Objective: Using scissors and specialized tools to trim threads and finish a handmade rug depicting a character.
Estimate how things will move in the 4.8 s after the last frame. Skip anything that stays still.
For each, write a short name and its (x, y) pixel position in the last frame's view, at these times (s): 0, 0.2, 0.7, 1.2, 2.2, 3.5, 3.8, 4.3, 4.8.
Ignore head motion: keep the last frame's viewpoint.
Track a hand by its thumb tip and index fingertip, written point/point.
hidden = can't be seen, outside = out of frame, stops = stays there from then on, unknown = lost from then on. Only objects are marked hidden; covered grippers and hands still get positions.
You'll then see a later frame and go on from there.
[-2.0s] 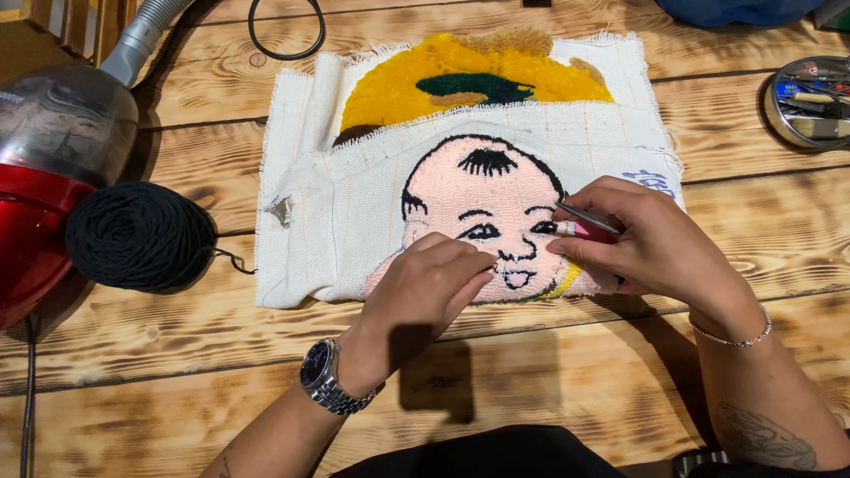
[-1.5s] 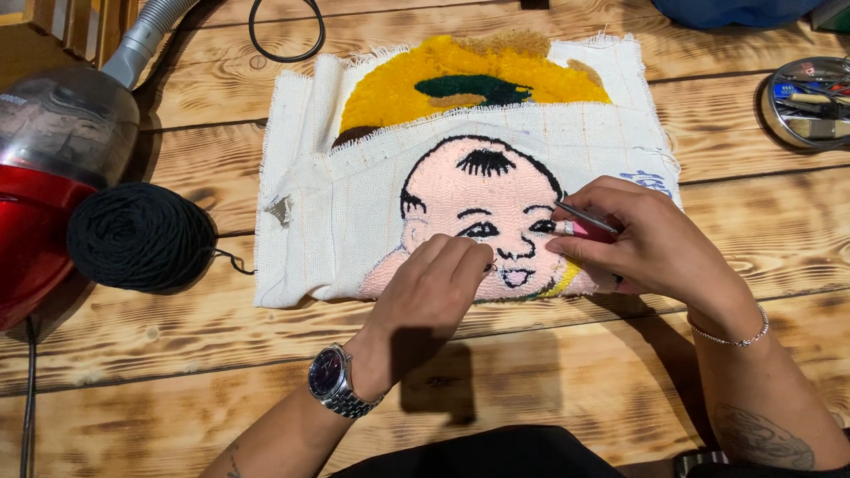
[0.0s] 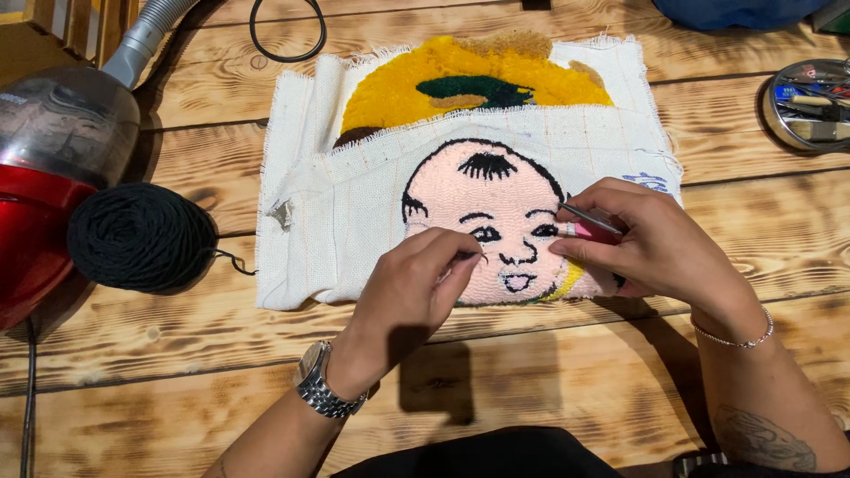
tufted rug with baby figure on white cloth: (469, 182) (469, 182) (469, 182) (469, 182) (469, 182) (486, 256) (489, 263) (488, 266) (477, 257)
steel scissors: (594, 222) (595, 222) (592, 222) (589, 223) (618, 166) (626, 128) (624, 134) (595, 180) (557, 227)
tangled scrap of black yarn: (483, 258) (501, 269) (514, 269) (443, 152) (422, 102) stops
left hand: (472, 258)/(470, 247) (491, 281)/(497, 261) (502, 277)/(502, 265) (432, 156)/(434, 153) (397, 101)/(411, 95) outside/(413, 472) outside outside (412, 416)/(404, 394)
right hand: (556, 251)/(560, 220) (558, 251)/(562, 219) (556, 250)/(562, 219) (557, 251)/(559, 217) (586, 191)/(589, 176) (594, 152)/(588, 151) (590, 157)/(587, 155) (570, 212)/(557, 202) (534, 274)/(515, 279)

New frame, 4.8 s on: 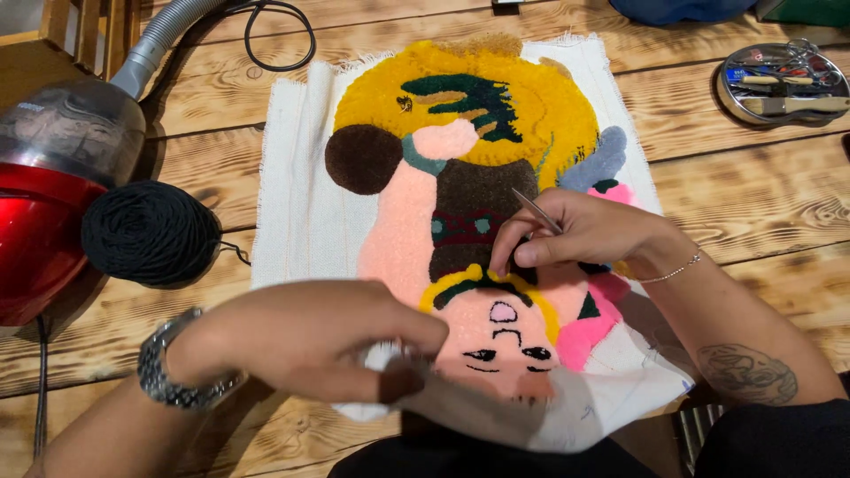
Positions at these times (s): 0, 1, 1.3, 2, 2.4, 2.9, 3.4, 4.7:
tufted rug with baby figure on white cloth: (465, 242) (472, 175) (471, 177) (464, 185) (460, 143) (464, 77) (464, 63) (458, 130)
steel scissors: (542, 216) (648, 10) (635, 15) (591, 46) outside outside outside outside
left hand: (408, 397)/(399, 377) (356, 65)/(347, 70) (349, 86)/(337, 92) (350, 123)/(336, 122) (335, 31)/(320, 25) outside outside outside
right hand: (521, 262)/(504, 269) (612, 79)/(637, 75) (597, 79)/(613, 78) (561, 95)/(567, 86) (567, 14)/(588, 20) outside outside outside

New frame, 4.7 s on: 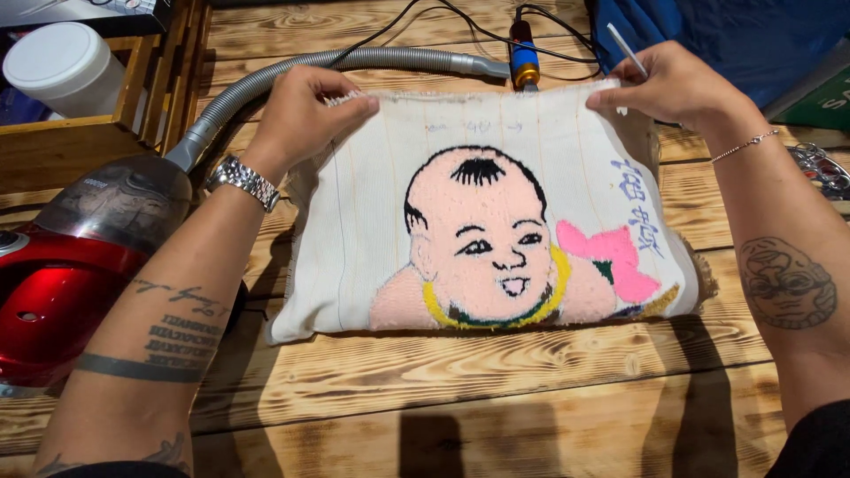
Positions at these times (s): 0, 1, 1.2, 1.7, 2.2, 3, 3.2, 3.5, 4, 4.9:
tufted rug with baby figure on white cloth: (481, 212) (475, 267) stops
steel scissors: (630, 53) (574, 154) (525, 190) (507, 219) (511, 228) (507, 227) (505, 229) (508, 224) (521, 224) (497, 219)
left hand: (376, 106)/(363, 104) (395, 215)/(382, 198) (454, 250)/(457, 214) (462, 256)/(469, 257) (455, 265)/(460, 270) (450, 263)/(453, 256) (450, 261)/(452, 256) (449, 261)/(452, 253) (450, 266)/(453, 254) (406, 208)/(408, 199)
right hand: (593, 98)/(606, 93) (541, 183)/(534, 178) (495, 228)/(482, 224) (478, 257)/(471, 246) (477, 262)/(467, 258) (475, 252)/(469, 252) (474, 249)/(466, 254) (476, 245)/(470, 266) (479, 256)/(472, 253) (505, 238)/(496, 236)

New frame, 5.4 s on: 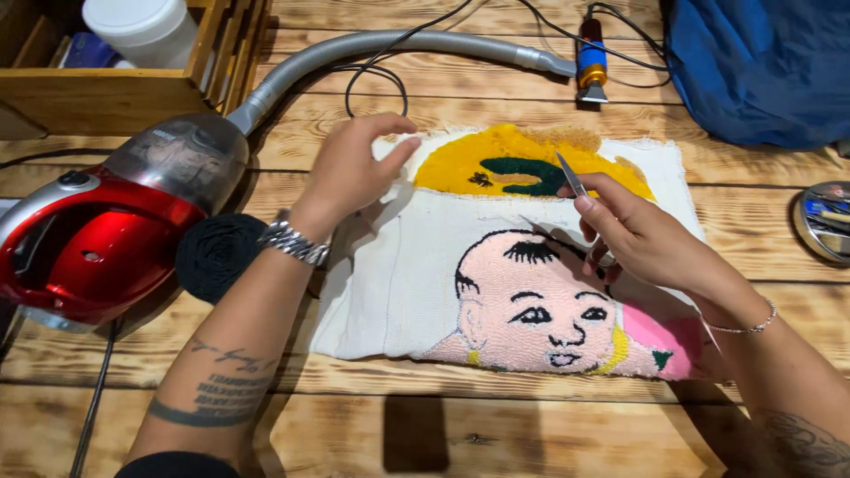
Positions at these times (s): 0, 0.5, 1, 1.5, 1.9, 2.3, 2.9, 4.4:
steel scissors: (575, 183) (465, 187) (416, 230) (398, 246) (394, 265) (412, 241) (363, 189) (405, 172)
ball of black yarn: (216, 258) (201, 277) (200, 274) (190, 273) (211, 311) (204, 273) (181, 296) (144, 320)
left hand: (417, 142)/(413, 131) (291, 301)/(297, 260) (308, 299)/(291, 291) (305, 288)/(293, 281) (313, 268)/(314, 260) (308, 314)/(304, 301) (302, 282)/(291, 265) (261, 217)/(252, 216)
right hand: (576, 204)/(562, 198) (480, 216)/(483, 235) (451, 256)/(416, 267) (430, 274)/(396, 285) (406, 308)/(406, 317) (413, 285)/(414, 293) (342, 254)/(353, 251) (404, 228)/(397, 221)

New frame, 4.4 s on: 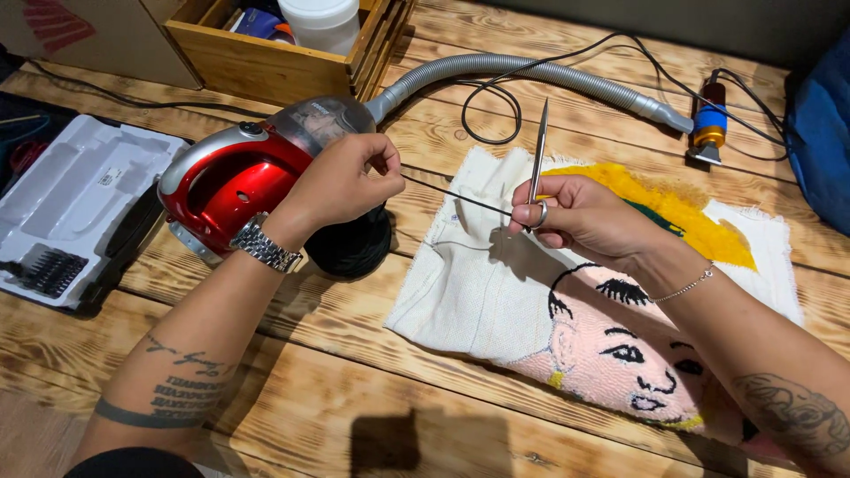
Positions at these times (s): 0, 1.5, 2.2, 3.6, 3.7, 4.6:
steel scissors: (537, 166) (580, 180) (598, 287) (579, 283) stops
left hand: (400, 179)/(390, 177) (510, 270)/(531, 256) (494, 252)/(521, 207) (503, 262)/(522, 225) (503, 264)/(525, 234) (503, 267)/(530, 225)
right hand: (523, 215)/(515, 209) (595, 234)/(582, 240) (637, 337)/(627, 328) (611, 328)/(627, 323) (611, 329)/(624, 324) (616, 326)/(616, 331)

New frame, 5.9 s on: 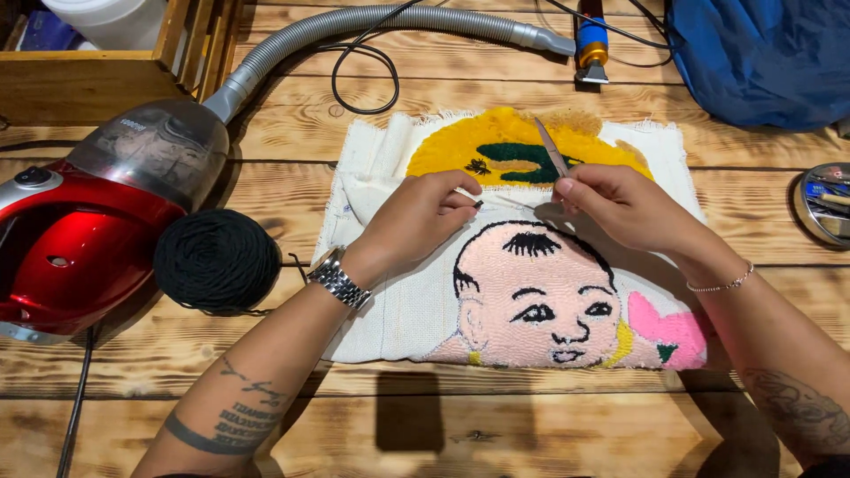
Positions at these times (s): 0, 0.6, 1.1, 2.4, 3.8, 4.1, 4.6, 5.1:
steel scissors: (556, 157) (594, 146) (560, 154) (556, 202) (559, 201) (567, 190) (552, 202) (578, 184)
short snippet of black yarn: (477, 204) (488, 229) (486, 230) (487, 243) (486, 245) (483, 239) (481, 248) (499, 224)
left hand: (472, 210)/(478, 189) (484, 234)/(486, 228) (482, 236)/(481, 228) (478, 248)/(481, 244) (475, 248)/(477, 246) (477, 239)/(474, 241) (476, 249)/(475, 247) (491, 232)/(493, 223)
right hand: (563, 189)/(562, 208) (602, 199)/(569, 159) (545, 166)/(540, 174) (528, 232)/(526, 222) (531, 227)/(531, 218) (538, 213)/(541, 202) (527, 228)/(524, 218) (560, 196)/(551, 215)

